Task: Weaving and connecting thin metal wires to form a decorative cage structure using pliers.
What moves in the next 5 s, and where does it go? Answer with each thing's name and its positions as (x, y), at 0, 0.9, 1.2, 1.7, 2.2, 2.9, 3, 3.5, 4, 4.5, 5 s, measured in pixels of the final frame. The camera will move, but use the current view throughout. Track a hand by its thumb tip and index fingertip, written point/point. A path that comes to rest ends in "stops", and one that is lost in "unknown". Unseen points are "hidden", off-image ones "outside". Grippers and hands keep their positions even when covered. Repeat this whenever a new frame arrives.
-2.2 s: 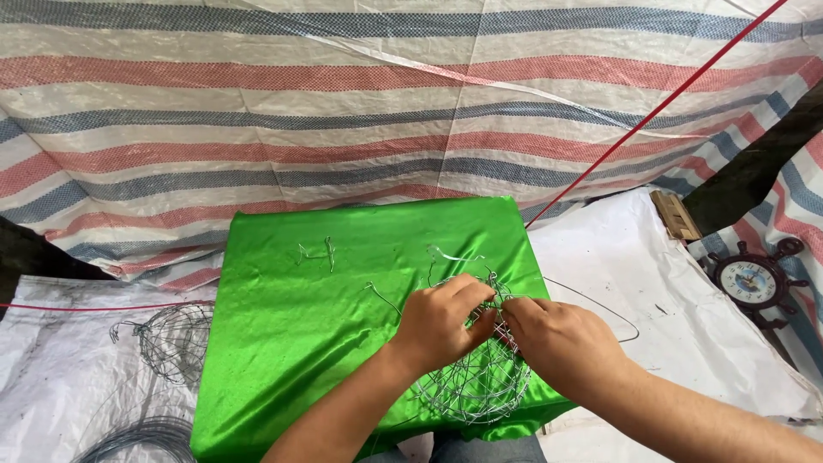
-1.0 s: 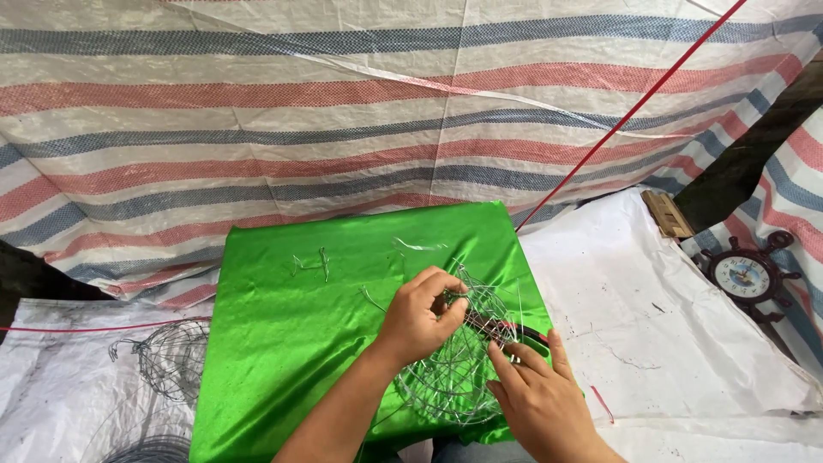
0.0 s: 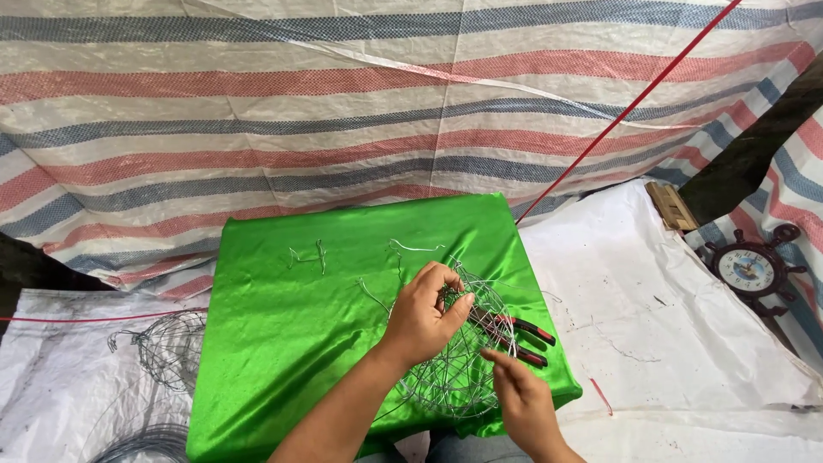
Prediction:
teardrop-shaped woven wire cage: (453, 343) (415, 263) (402, 260) (401, 245) (399, 248) (399, 248) (400, 247) (397, 246) (396, 263) (388, 274) (393, 277)
left hand: (466, 299)/(458, 292) (372, 193)/(363, 185) (351, 179)/(337, 172) (338, 176)/(322, 170) (339, 185)/(324, 175) (332, 179)/(316, 169) (331, 179)/(314, 170) (303, 172)/(291, 166) (292, 191)/(284, 192) (293, 202)/(290, 204) (297, 215)/(299, 202)
right hand: (496, 373)/(483, 355) (469, 338)/(467, 334) (475, 327)/(472, 314) (487, 322)/(479, 307) (498, 297)/(485, 302) (480, 317)/(476, 312) (470, 319)/(464, 311) (450, 330)/(453, 322) (444, 327)/(441, 316) (457, 315)/(446, 308) (456, 313)/(457, 312)

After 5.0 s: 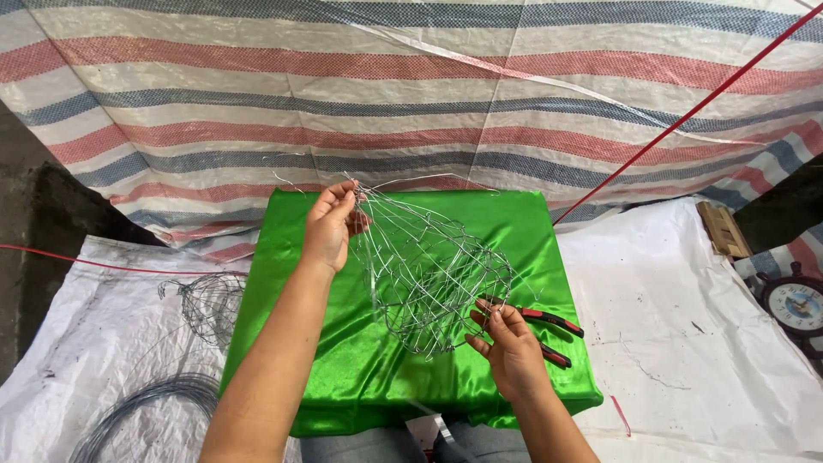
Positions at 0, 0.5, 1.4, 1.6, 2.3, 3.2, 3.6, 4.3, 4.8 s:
teardrop-shaped woven wire cage: (435, 270) (436, 267) (434, 273) (437, 272) (444, 282) (444, 281) (442, 283) stops
left hand: (350, 196)/(353, 184) (409, 263)/(363, 175) (417, 246)/(363, 189) (417, 248)/(367, 193) (434, 262)/(393, 209) (419, 257)/(384, 209) (419, 266)/(378, 213) (422, 253)/(391, 207) (421, 253)/(398, 212)
right hand: (494, 316)/(495, 315) (489, 322)/(495, 314) (493, 328)/(490, 300) (494, 330)/(497, 319) (495, 343)/(505, 327) (498, 349)/(502, 339) (492, 348)/(497, 341) stops

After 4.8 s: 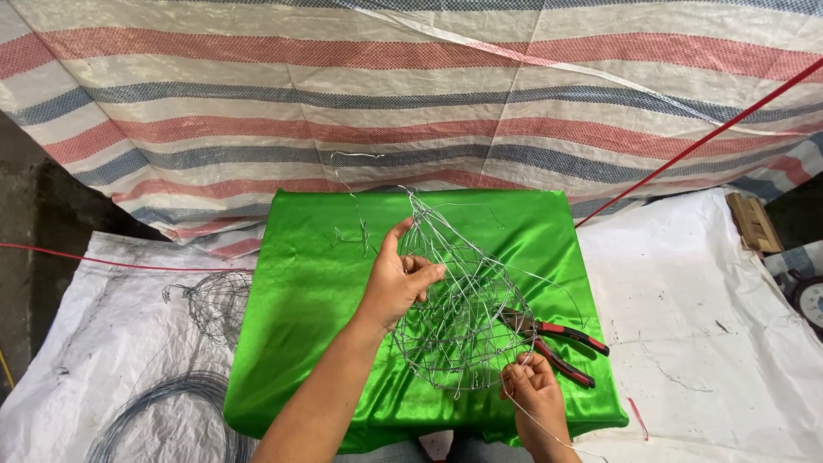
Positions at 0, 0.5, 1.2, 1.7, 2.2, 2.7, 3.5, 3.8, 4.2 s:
teardrop-shaped woven wire cage: (459, 301) (463, 303) (459, 292) (462, 284) (449, 271) (449, 265) (450, 266) (446, 266) (455, 267)
left hand: (439, 270)/(411, 221) (453, 275)/(406, 216) (426, 320)/(422, 300) (460, 328)/(445, 284) (446, 343)/(431, 308) (453, 328)/(444, 321) (451, 313)/(441, 336) (442, 311)/(443, 342) (455, 322)/(444, 324)
right hand: (515, 369)/(519, 361) (514, 373)/(519, 364) (521, 359)/(524, 351) (525, 351)/(527, 345) (507, 333)/(510, 334) (503, 338)/(504, 339) (509, 335)/(510, 338) (507, 333)/(509, 337) (516, 333)/(516, 335)

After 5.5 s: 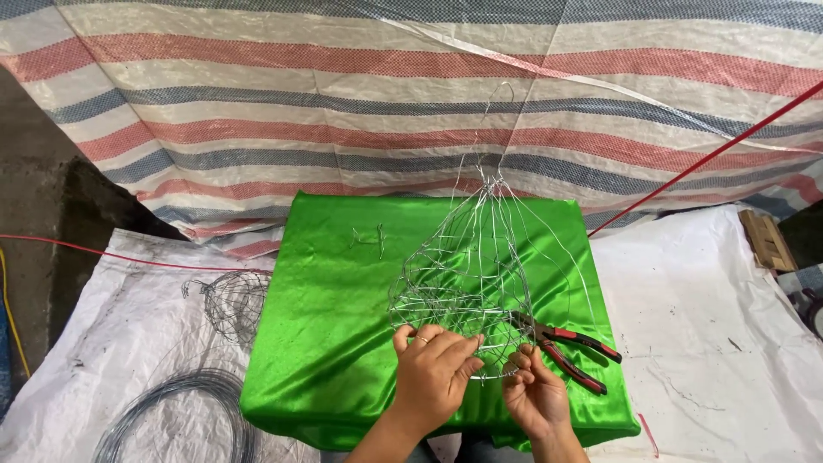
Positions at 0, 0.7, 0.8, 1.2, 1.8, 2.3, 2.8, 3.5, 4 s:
teardrop-shaped woven wire cage: (471, 283) (459, 289) (469, 283) (489, 285) (485, 284) (497, 297) (509, 292) (499, 293) (505, 302)
left hand: (482, 358)/(484, 338) (409, 323)/(408, 290) (427, 327)/(424, 283) (451, 333)/(450, 276) (467, 349)/(438, 271) (483, 375)/(485, 312) (482, 375)/(498, 336) (485, 368)/(487, 335) (469, 351)/(461, 326)
right hand: (539, 350)/(530, 349) (533, 345)/(533, 347) (547, 340)/(545, 342) (571, 336)/(546, 332) (577, 382)/(601, 348) (496, 370)/(500, 365) (503, 369)/(506, 366) (500, 372)/(504, 369) (505, 389)/(511, 380)

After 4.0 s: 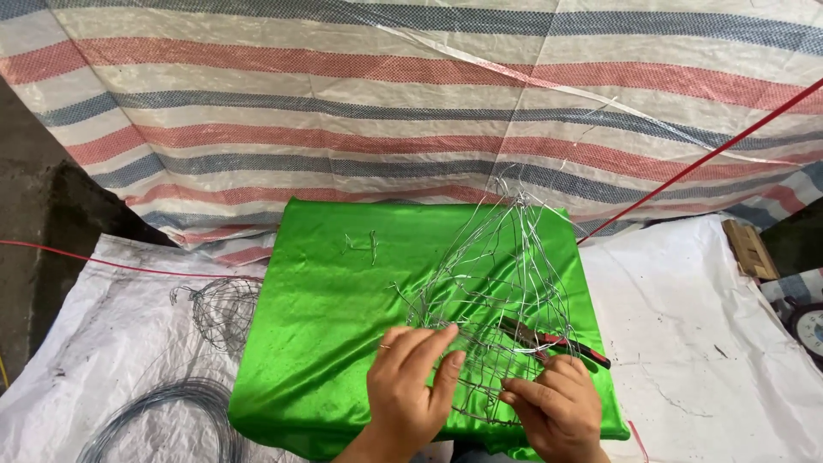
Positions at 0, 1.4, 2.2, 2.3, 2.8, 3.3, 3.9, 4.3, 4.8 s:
teardrop-shaped woven wire cage: (496, 306) (580, 307) (575, 316) (574, 312) (582, 317) (585, 337) (613, 355) (560, 351) (399, 353)
short bent wire piece: hidden (458, 317) (500, 345) (497, 344) (440, 305) (455, 267) (493, 261) (519, 256) (519, 256)
left hand: (461, 353)/(453, 329) (434, 329)/(435, 317) (441, 364)/(442, 350) (444, 363)/(443, 353) (433, 341)/(435, 329) (443, 300)/(446, 281) (457, 265)/(467, 257) (421, 255)/(429, 243) (332, 295)/(322, 256)
right hand: (497, 392)/(503, 383) (642, 382)/(643, 378) (637, 392)/(635, 385) (635, 386)/(638, 377) (607, 394)/(614, 387) (676, 444)/(665, 423) (699, 454)/(695, 410) (626, 451)/(625, 442) (406, 440)/(413, 433)

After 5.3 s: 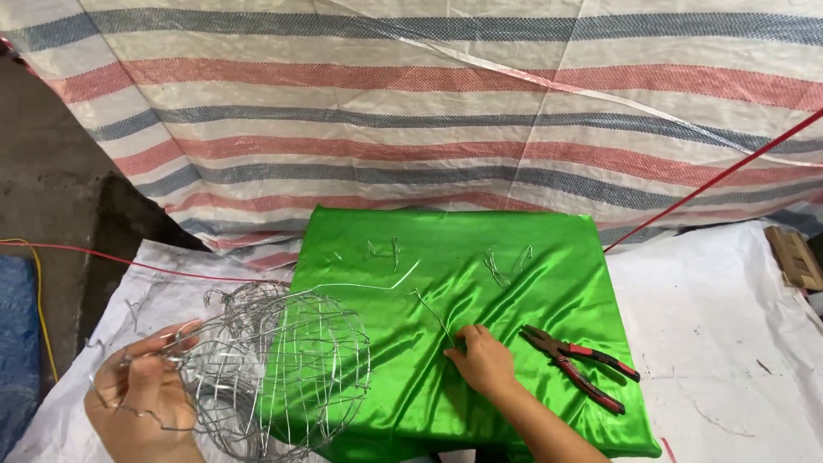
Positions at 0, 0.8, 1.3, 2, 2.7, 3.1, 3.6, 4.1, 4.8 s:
teardrop-shaped woven wire cage: (273, 370) (287, 383) (286, 387) (376, 354) (407, 348) (406, 352) (404, 361) (410, 353) (413, 346)
long straight wire piece with looped ends: (438, 322) (496, 272) (530, 258) stops
left hand: (151, 361)/(153, 350) (109, 387)/(143, 377) (103, 400)/(159, 373) (268, 282)/(288, 279) (344, 231)/(360, 237) (307, 228)/(326, 233) (321, 232)/(341, 238) (319, 231)/(337, 235) (327, 230)/(349, 231)
right hand: (450, 353)/(463, 339) (510, 292)/(518, 292) (474, 274)/(471, 258) (538, 266)/(532, 261) (503, 434)/(470, 387) (479, 430)/(467, 407) (578, 308)/(573, 309) (520, 388)/(555, 354) (493, 383)/(481, 388)

